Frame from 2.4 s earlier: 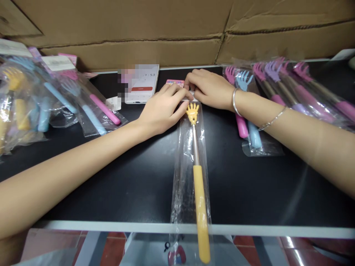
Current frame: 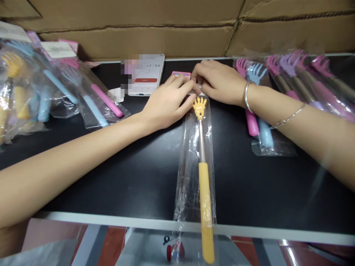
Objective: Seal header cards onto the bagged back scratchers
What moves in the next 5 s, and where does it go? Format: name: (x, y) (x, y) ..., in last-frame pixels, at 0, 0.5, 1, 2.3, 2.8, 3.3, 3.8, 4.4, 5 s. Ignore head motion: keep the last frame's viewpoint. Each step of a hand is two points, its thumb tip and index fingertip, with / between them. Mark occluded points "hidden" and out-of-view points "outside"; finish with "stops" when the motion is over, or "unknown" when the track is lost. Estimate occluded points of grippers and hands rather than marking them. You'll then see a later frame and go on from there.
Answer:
left hand: (194, 95)/(199, 95) (195, 95)/(199, 95) (195, 94)/(199, 95) (196, 94)/(199, 96) (198, 95)/(199, 98) (200, 95)/(200, 98) (201, 93)/(198, 98) (197, 93)/(200, 99) (195, 95)/(199, 98)

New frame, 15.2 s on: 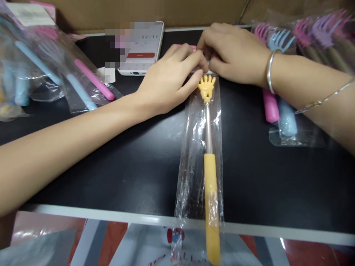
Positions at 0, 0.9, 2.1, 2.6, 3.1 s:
left hand: (201, 71)/(206, 72) (202, 69)/(207, 68) (200, 71)/(211, 70) (202, 70)/(213, 70) (199, 73)/(208, 69)
right hand: (208, 59)/(195, 52) (206, 55)/(196, 49) (202, 53)/(196, 51) (207, 56)/(198, 54) (207, 60)/(198, 55)

